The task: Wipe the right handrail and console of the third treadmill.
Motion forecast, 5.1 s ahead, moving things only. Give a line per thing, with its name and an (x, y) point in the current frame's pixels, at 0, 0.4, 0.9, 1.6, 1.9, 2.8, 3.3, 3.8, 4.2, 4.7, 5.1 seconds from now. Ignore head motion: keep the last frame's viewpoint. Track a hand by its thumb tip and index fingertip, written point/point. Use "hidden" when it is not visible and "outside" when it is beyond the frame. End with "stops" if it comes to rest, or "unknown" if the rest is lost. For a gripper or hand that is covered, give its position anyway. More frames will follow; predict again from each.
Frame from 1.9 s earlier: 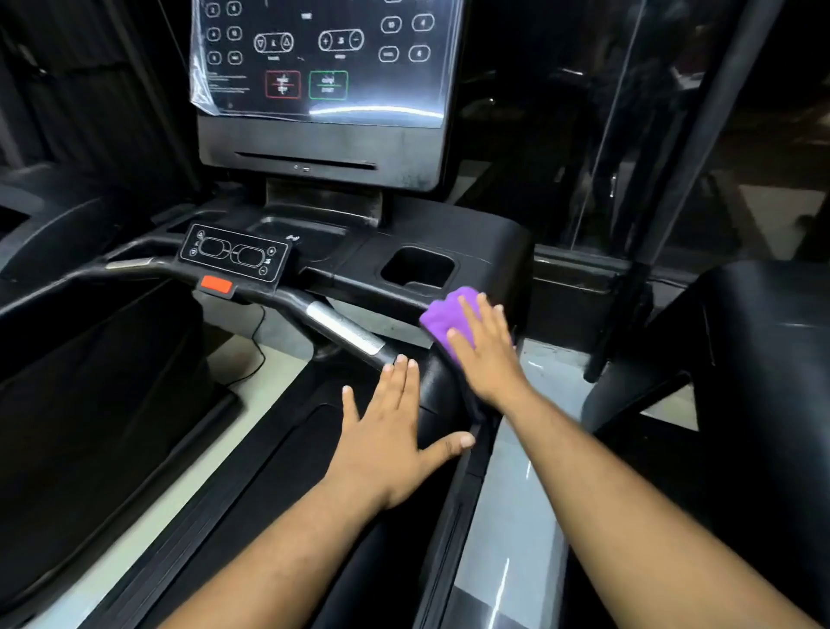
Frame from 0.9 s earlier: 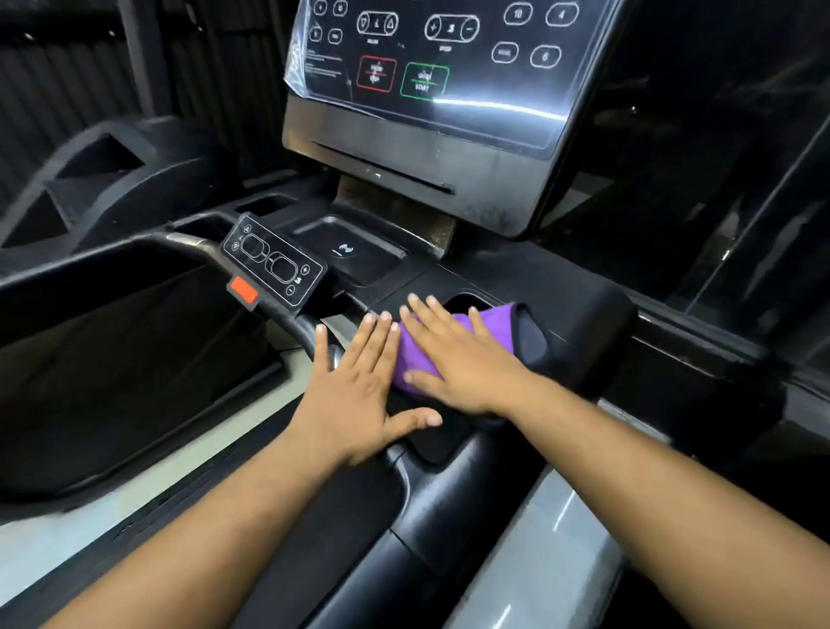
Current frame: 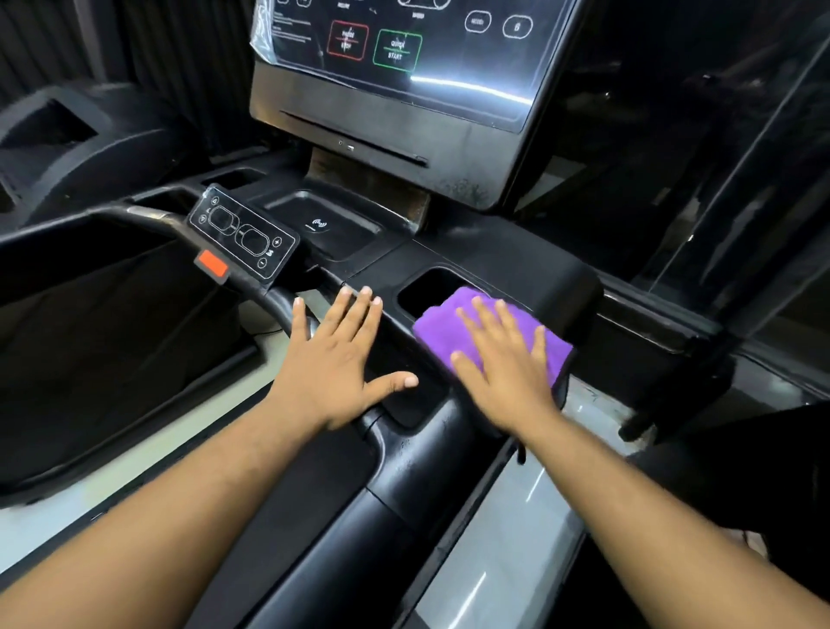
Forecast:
purple cleaning cloth: (490, 341) (467, 390) (412, 469) (309, 343) (331, 391) (426, 427) (350, 565) outside outside outside outside
left hand: (416, 373)/(377, 295) (411, 398)/(377, 309) (369, 619)/(323, 452) (367, 601)/(292, 449) (357, 617)/(291, 463) outside/(290, 500) outside/(236, 540) unknown
right hand: (455, 353)/(462, 306) (428, 408)/(442, 352) (374, 508)/(399, 424) (289, 343)/(316, 286) (330, 415)/(309, 356) (403, 401)/(440, 356) (323, 579)/(351, 490) outside outside outside outside

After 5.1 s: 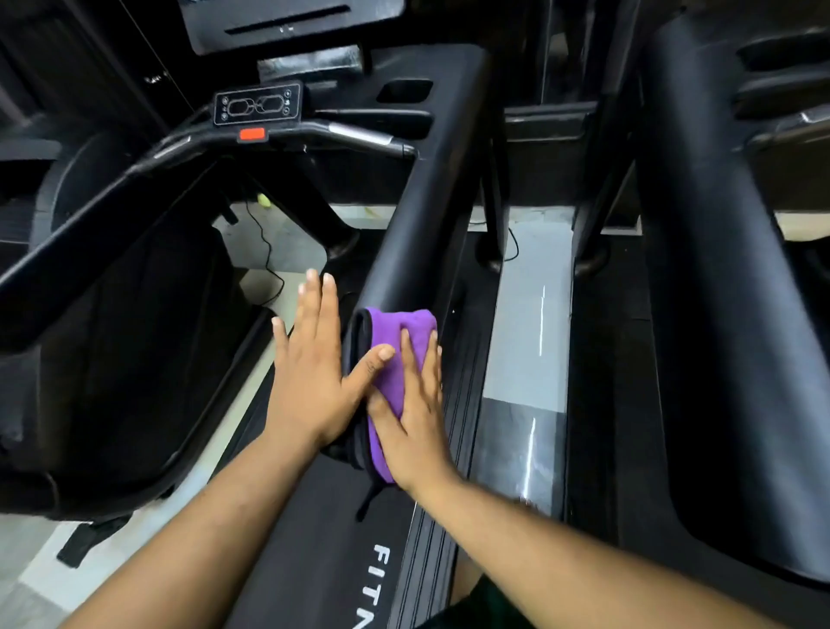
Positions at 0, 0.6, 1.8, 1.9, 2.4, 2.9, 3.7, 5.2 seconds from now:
purple cleaning cloth: (396, 383) (393, 382) (409, 270) (406, 273) (436, 164) (447, 94) (408, 99) (438, 84)
left hand: (388, 343)/(324, 275) (372, 342)/(310, 276) (401, 325)/(346, 260) (410, 305)/(358, 246) (441, 174)/(397, 153) (434, 109)/(390, 100) (426, 98)/(375, 87) (429, 107)/(376, 93)
right hand: (366, 388)/(402, 333) (382, 381)/(394, 333) (375, 262)/(393, 223) (380, 265)/(394, 224) (414, 148)/(419, 126) (421, 77)/(428, 84) (383, 107)/(365, 87) (436, 101)/(419, 87)

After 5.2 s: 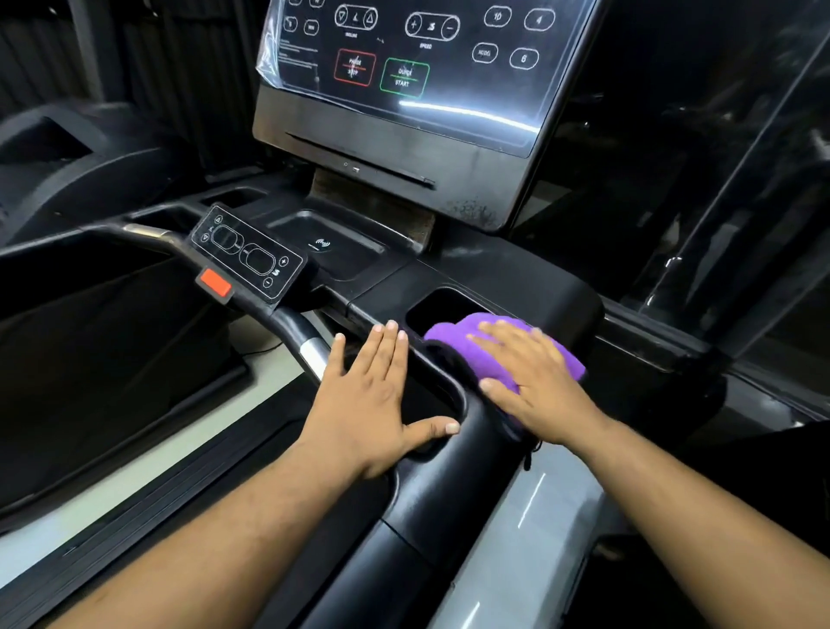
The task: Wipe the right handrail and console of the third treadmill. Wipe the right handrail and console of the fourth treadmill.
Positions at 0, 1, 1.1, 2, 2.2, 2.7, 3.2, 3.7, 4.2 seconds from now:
purple cleaning cloth: (499, 355) (392, 434) (360, 411) outside outside outside hidden hidden hidden
left hand: (455, 420)/(401, 327) (356, 578)/(306, 433) outside/(300, 472) outside unknown
right hand: (483, 382)/(472, 337) (342, 453)/(357, 371) (323, 434)/(325, 353) outside/(312, 614) outside outside unknown

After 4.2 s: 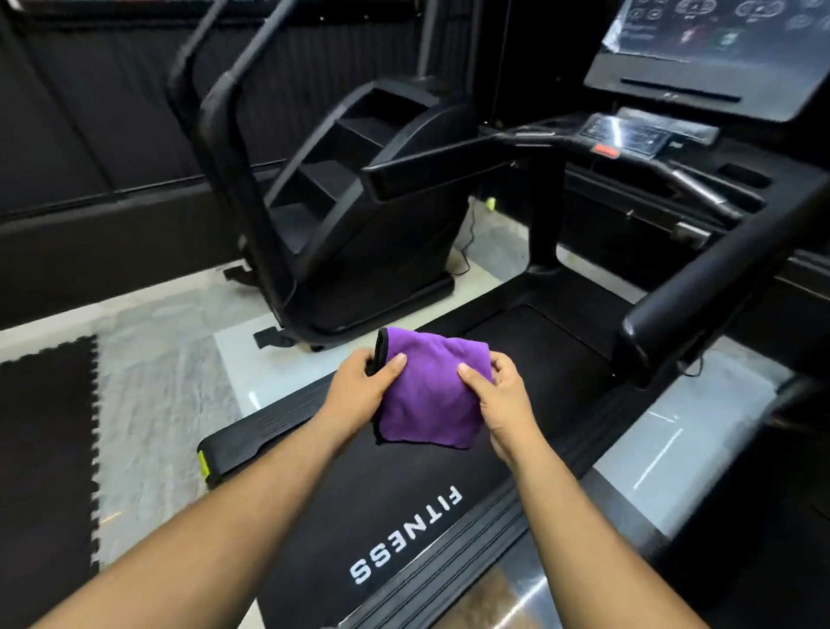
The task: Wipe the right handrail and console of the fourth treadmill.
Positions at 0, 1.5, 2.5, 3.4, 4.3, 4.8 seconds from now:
purple cleaning cloth: (431, 389) (114, 347) (336, 291) (606, 271) (666, 299) (667, 315)
left hand: (405, 355)/(395, 360) (88, 323)/(90, 314) (339, 264)/(346, 262) (592, 258)/(585, 265) (663, 277)/(713, 249) (687, 270)/(736, 247)
right hand: (459, 368)/(470, 358) (151, 320)/(154, 315) (362, 284)/(365, 279) (649, 251)/(676, 257) (617, 309)/(648, 292) (628, 317)/(648, 313)

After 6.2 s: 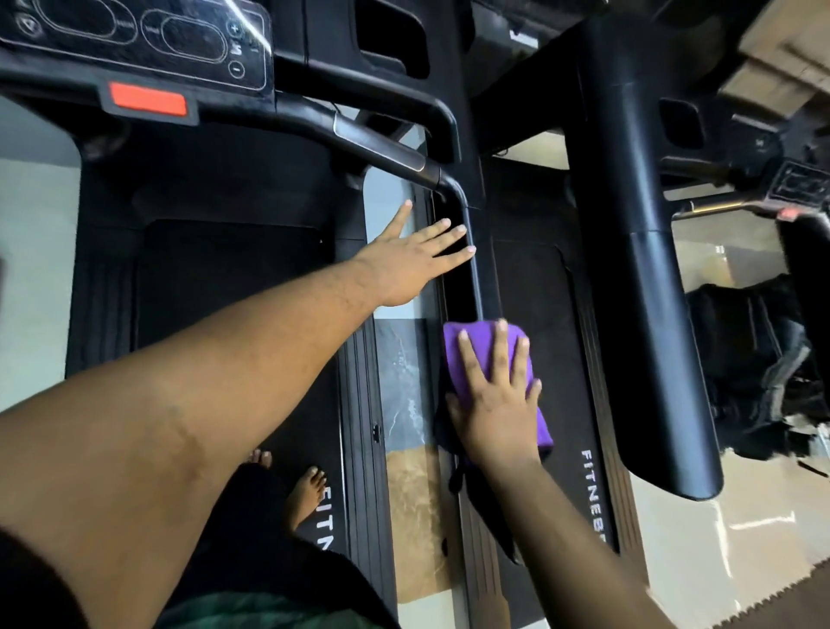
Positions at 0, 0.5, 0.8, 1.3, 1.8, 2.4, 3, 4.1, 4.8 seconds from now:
purple cleaning cloth: (494, 384) (489, 349) (486, 322) (480, 279) (479, 326) (475, 328) (504, 491) outside outside
left hand: (399, 262)/(473, 243) (397, 212)/(456, 206) (412, 201)/(461, 185) (412, 188)/(459, 180) (417, 207)/(466, 196) (423, 240)/(479, 237) (433, 476)/(473, 414) outside outside
right hand: (452, 392)/(468, 334) (454, 379)/(460, 306) (460, 358)/(457, 311) (454, 311)/(446, 264) (473, 387)/(465, 326) (454, 387)/(448, 323) (490, 552)/(471, 511) outside outside

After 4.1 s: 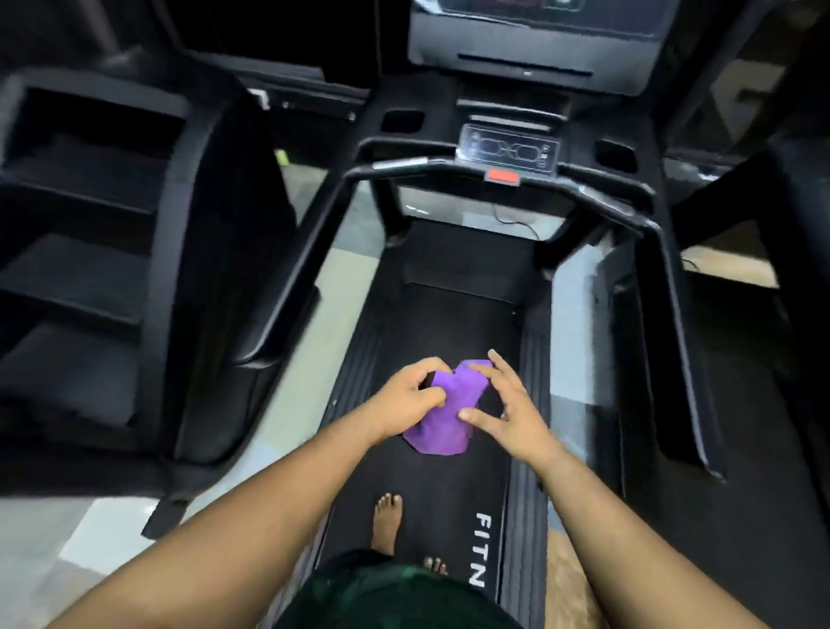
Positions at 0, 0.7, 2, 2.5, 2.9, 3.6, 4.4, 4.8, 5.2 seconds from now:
purple cleaning cloth: (447, 407) (317, 380) (313, 255) (324, 238) (338, 221) (325, 244) (313, 277) (303, 295) (287, 327)
left hand: (437, 399)/(451, 392) (291, 385)/(290, 386) (304, 263)/(294, 248) (322, 235)/(311, 222) (329, 239)/(313, 219) (327, 239)/(308, 217) (286, 277)/(277, 259) (276, 300)/(267, 277) (275, 333)/(260, 308)
right hand: (458, 414)/(466, 368) (345, 353)/(341, 341) (316, 234)/(330, 229) (326, 219)/(334, 226) (344, 205)/(352, 209) (321, 233)/(332, 238) (308, 261)/(318, 266) (303, 277)/(310, 283) (289, 319)/(281, 333)

